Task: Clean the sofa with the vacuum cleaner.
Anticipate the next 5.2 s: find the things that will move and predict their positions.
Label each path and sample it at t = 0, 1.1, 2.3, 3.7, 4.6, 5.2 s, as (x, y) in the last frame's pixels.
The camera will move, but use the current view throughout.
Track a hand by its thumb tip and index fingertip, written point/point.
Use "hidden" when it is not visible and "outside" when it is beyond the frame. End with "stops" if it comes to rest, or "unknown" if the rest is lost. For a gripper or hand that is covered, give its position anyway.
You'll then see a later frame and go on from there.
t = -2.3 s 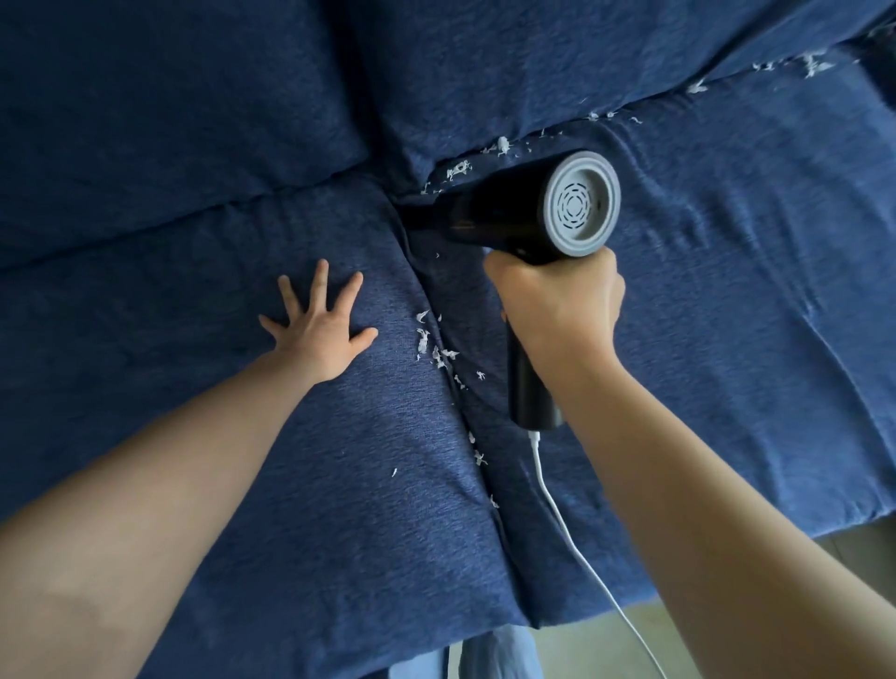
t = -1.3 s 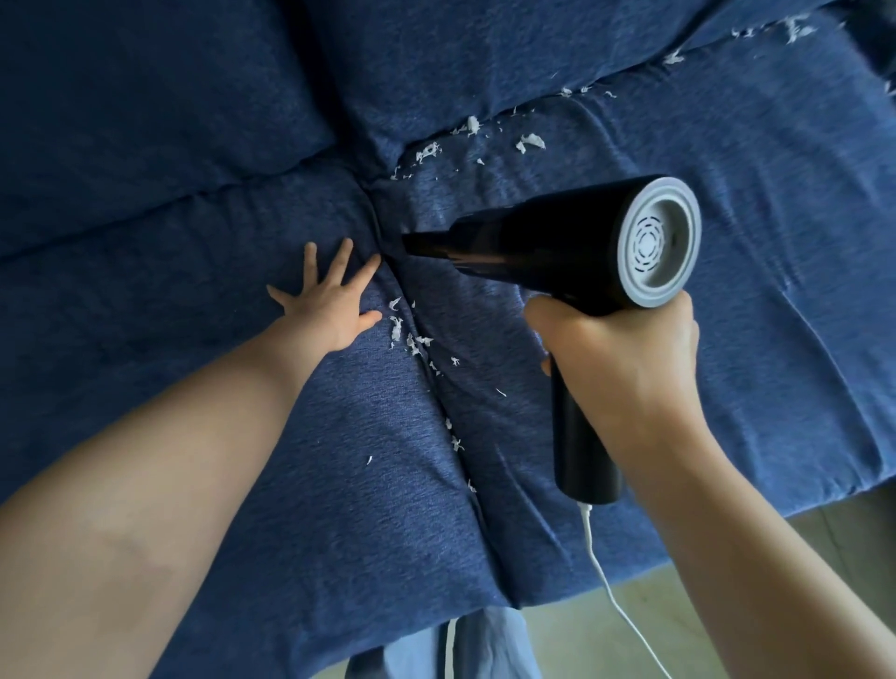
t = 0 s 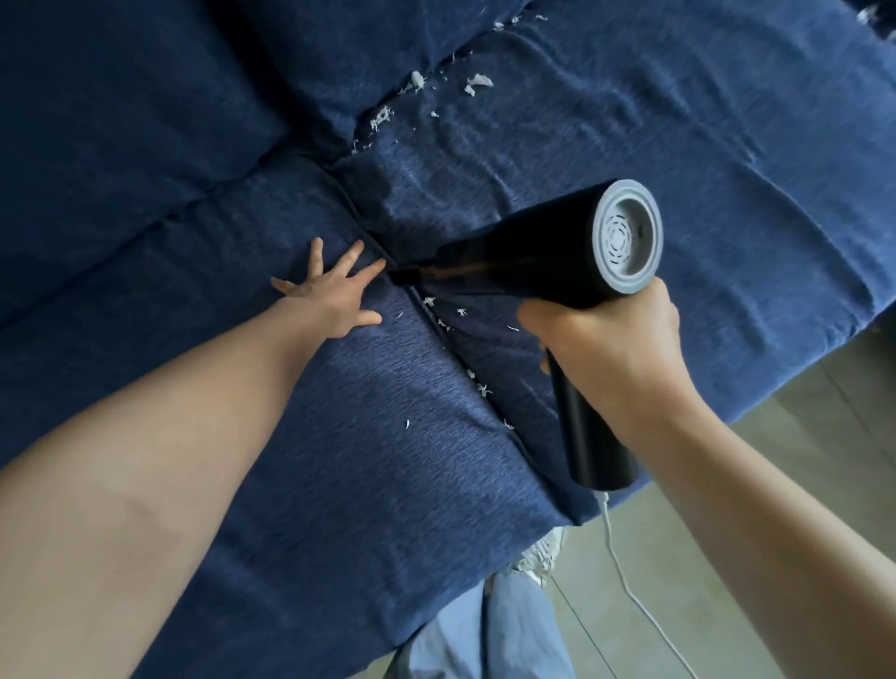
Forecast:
black handheld vacuum cleaner: (557, 258) (585, 249) (614, 314) (639, 350) (652, 399) (681, 437)
left hand: (382, 318)/(383, 262) (386, 329)/(393, 284) (415, 356)/(411, 312) (418, 363)/(418, 311) (416, 364)/(419, 313) (407, 359)/(418, 315)
right hand: (524, 304)/(550, 315) (556, 292)/(572, 302) (588, 357)/(618, 365) (615, 389)/(658, 408) (616, 450)/(650, 459) (650, 487)/(690, 491)

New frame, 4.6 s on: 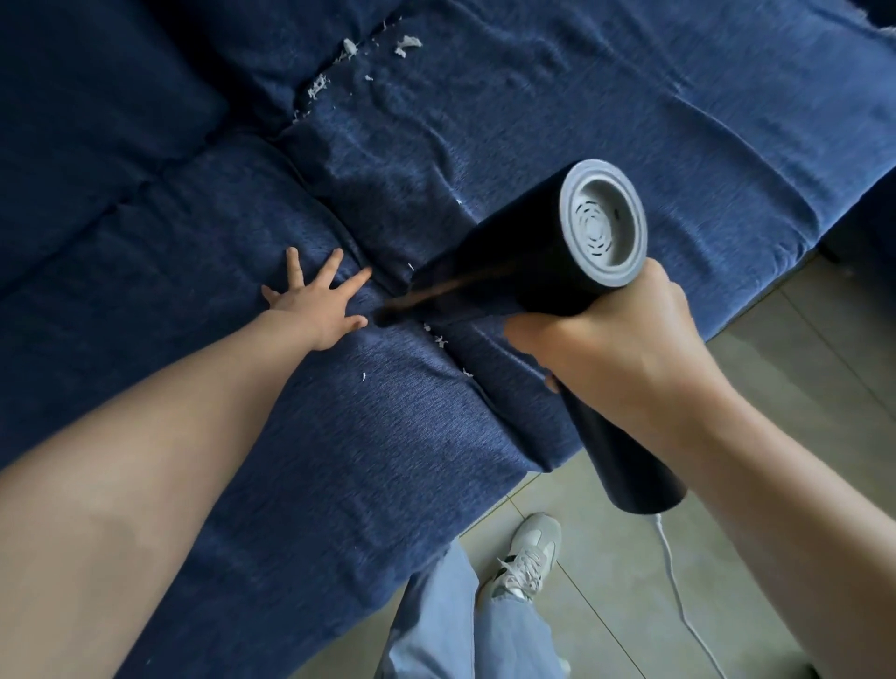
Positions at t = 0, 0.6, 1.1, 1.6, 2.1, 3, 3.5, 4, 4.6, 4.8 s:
black handheld vacuum cleaner: (539, 263) (571, 297) (584, 242) (668, 263) (586, 317) (560, 309) (534, 318) (556, 317) (597, 379) (649, 363)
left hand: (368, 318)/(369, 270) (359, 315)/(368, 272) (372, 312)/(393, 260) (377, 318)/(393, 261) (376, 333)/(413, 289) (407, 355)/(410, 295) (396, 363)/(394, 320) (390, 365)/(390, 323) (409, 367)/(395, 323) (410, 365)/(394, 323)
right hand: (512, 320)/(546, 326) (545, 349)/(590, 354) (565, 282)/(605, 293) (635, 310)/(669, 322) (566, 353)/(620, 369) (540, 338)/(597, 351) (519, 341)/(583, 355) (528, 340)/(582, 345) (589, 407)/(642, 418) (636, 396)/(683, 408)

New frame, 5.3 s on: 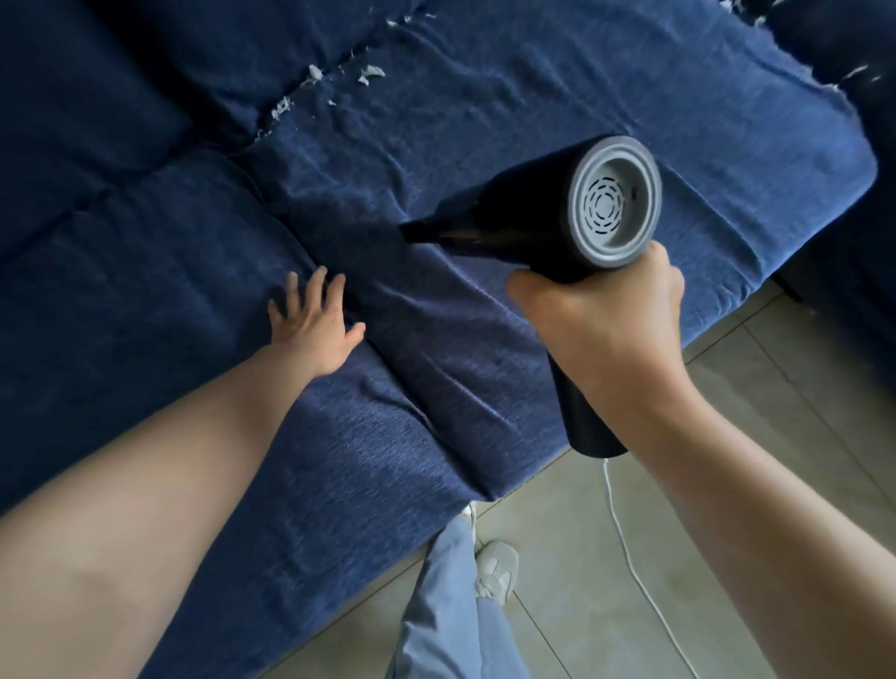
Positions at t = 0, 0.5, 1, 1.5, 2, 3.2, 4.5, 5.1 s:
black handheld vacuum cleaner: (549, 227) (491, 11) outside outside outside outside outside outside
left hand: (364, 322)/(336, 273) (349, 218)/(323, 183) (348, 204)/(288, 164) (349, 203)/(289, 166) (350, 201)/(289, 166) (343, 174)/(275, 134) (346, 165)/(287, 112) (373, 127)/(317, 104)
right hand: (523, 271)/(562, 290) (466, 69)/(494, 70) (332, 49)/(351, 41) (335, 39)/(355, 26) (372, 17)/(392, 11) outside outside outside

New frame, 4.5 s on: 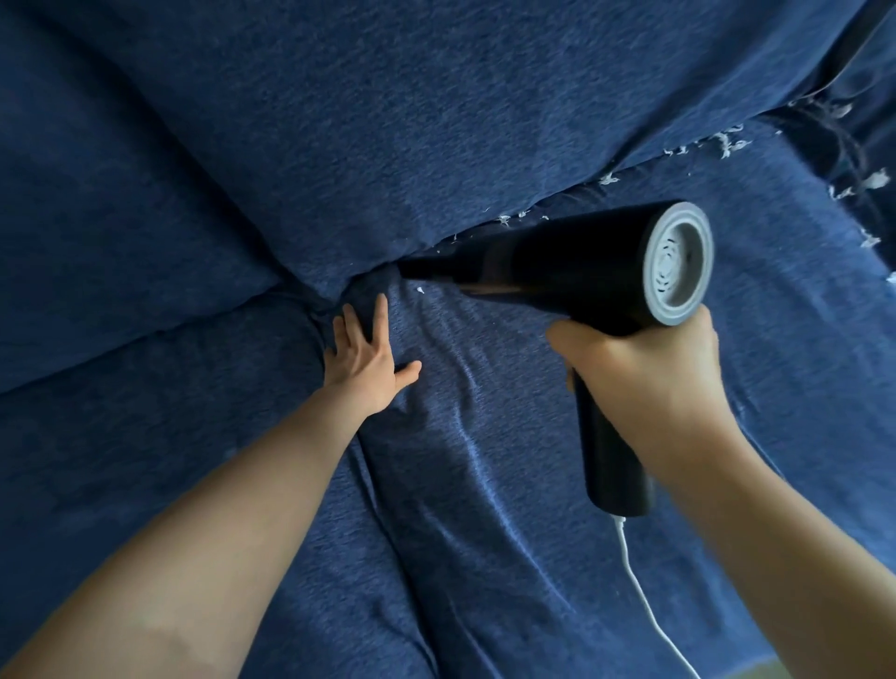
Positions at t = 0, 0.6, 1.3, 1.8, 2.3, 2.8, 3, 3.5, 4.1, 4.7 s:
black handheld vacuum cleaner: (595, 272) (613, 243) (583, 221) (569, 214) (624, 202) (639, 209) (640, 202) (632, 221) (640, 215) (764, 213)
left hand: (419, 361)/(374, 295) (457, 336)/(406, 290) (476, 359)/(430, 299) (478, 360)/(428, 299) (478, 360)/(427, 301) (483, 356)/(427, 301) (488, 357)/(427, 301) (487, 357)/(427, 302) (487, 359)/(427, 302) (489, 351)/(427, 302)
right hand: (561, 326)/(584, 341) (590, 289)/(613, 308) (562, 269)/(576, 289) (548, 255)/(565, 273) (601, 252)/(621, 263) (613, 253)/(642, 269) (618, 251)/(639, 271) (592, 259)/(593, 291) (592, 251)/(591, 266) (715, 275)/(721, 288)

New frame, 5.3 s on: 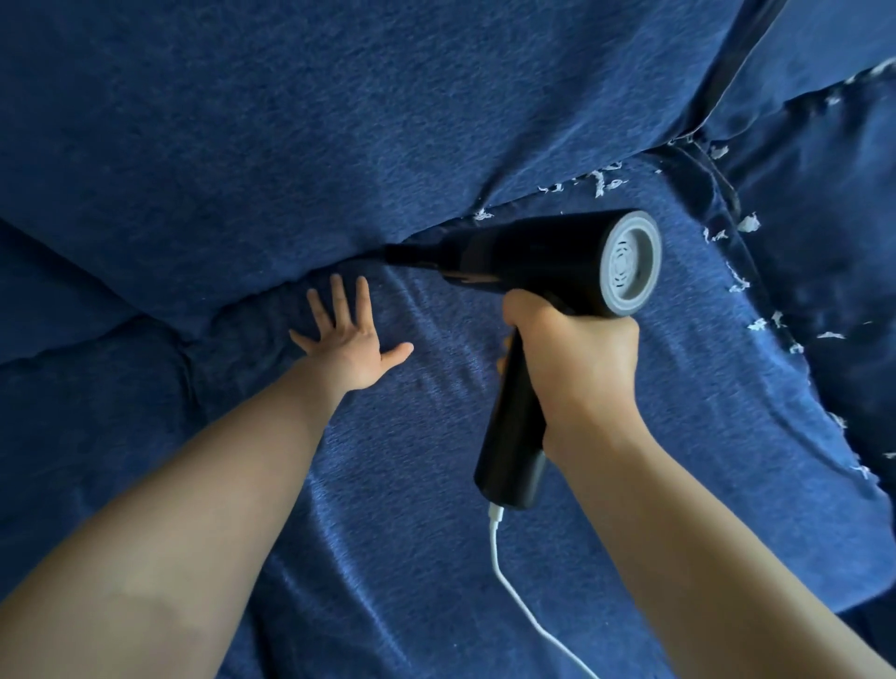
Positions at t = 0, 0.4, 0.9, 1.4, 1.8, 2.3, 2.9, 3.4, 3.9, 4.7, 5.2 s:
black handheld vacuum cleaner: (549, 263) (538, 253) (574, 249) (565, 253) (617, 237) (565, 228) (705, 187) (680, 188) (737, 185) (732, 171) (800, 160)
left hand: (416, 344)/(359, 280) (424, 349)/(360, 282) (426, 347)/(360, 281) (426, 347)/(360, 282) (425, 345)/(361, 282) (466, 337)/(396, 276) (471, 331)/(396, 275) (473, 332)/(398, 275) (504, 318)/(439, 252) (543, 321)/(470, 252) (548, 318)/(473, 248)
right hand: (502, 306)/(509, 327) (496, 291)/(500, 309) (530, 301)/(537, 322) (523, 301)/(531, 323) (571, 284)/(578, 310) (533, 273)/(542, 293) (670, 234)/(665, 265) (646, 230)/(637, 261) (696, 231)/(692, 260) (684, 224)/(679, 235) (750, 203)/(735, 238)

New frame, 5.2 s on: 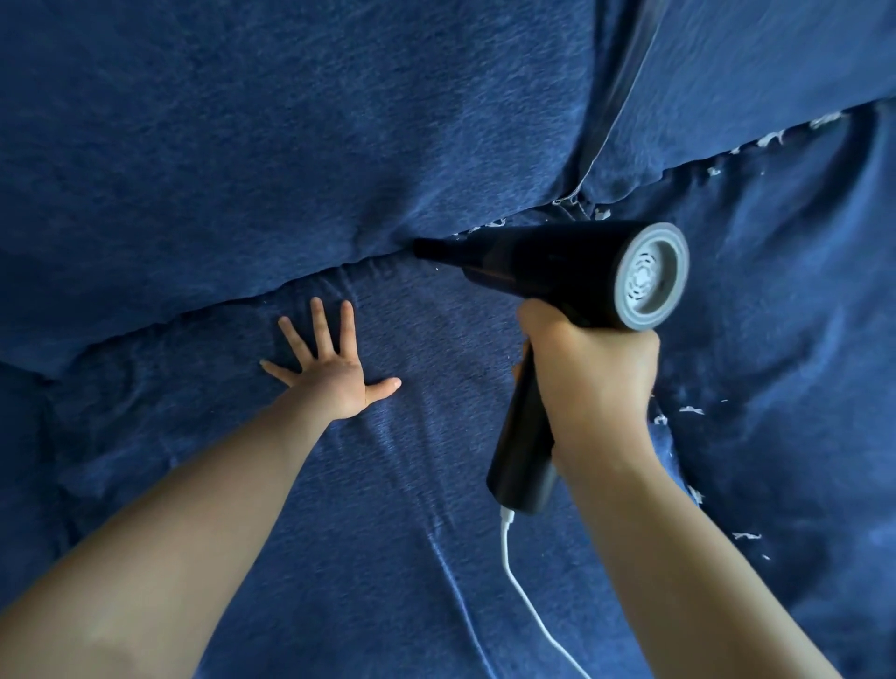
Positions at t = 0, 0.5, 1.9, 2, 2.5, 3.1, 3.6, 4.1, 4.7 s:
black handheld vacuum cleaner: (568, 272) (623, 272) (615, 238) (623, 239) (667, 250) (680, 225) (714, 246) (755, 247) outside
left hand: (410, 377)/(337, 302) (411, 380)/(342, 303) (410, 376)/(340, 302) (408, 368)/(345, 299) (472, 336)/(417, 260) (474, 339)/(415, 260) (471, 335)/(414, 262) (553, 358)/(474, 287) (551, 362)/(481, 286)
right hand: (514, 314)/(521, 338) (570, 320)/(573, 341) (572, 282)/(579, 305) (578, 288)/(585, 313) (615, 293)/(619, 318) (629, 264)/(631, 289) (668, 284)/(660, 314) (712, 278)/(720, 306) (853, 259)/(842, 285)

